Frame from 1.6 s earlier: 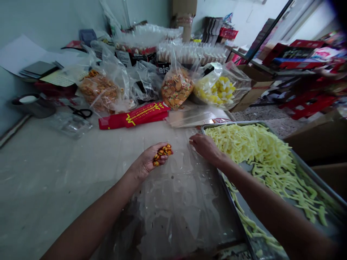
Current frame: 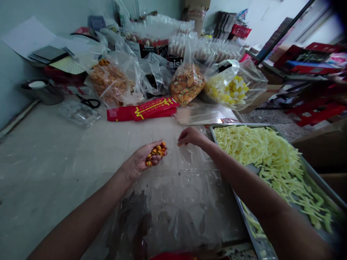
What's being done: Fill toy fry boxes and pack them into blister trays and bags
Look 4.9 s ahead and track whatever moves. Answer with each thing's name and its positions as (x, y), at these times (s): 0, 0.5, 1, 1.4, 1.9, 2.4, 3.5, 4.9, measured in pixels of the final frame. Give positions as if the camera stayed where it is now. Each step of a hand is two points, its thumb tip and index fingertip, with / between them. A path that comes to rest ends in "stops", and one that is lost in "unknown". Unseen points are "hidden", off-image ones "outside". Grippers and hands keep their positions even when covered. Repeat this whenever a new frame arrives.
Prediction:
handful of small orange toy food pieces: (156, 153) (155, 154) (141, 149) (102, 150) (115, 156) (117, 160) (96, 165) (89, 163)
left hand: (163, 143)/(165, 148) (162, 140)/(165, 147) (146, 137)/(147, 141) (102, 137)/(105, 140) (121, 143)/(129, 141) (124, 147)/(135, 146) (101, 148)/(103, 155) (81, 142)/(88, 154)
right hand: (178, 144)/(179, 143) (164, 142)/(162, 142) (150, 140)/(152, 138) (153, 139)/(151, 138) (156, 147)/(154, 149) (150, 143)/(152, 140) (128, 146)/(132, 142) (108, 150)/(107, 145)

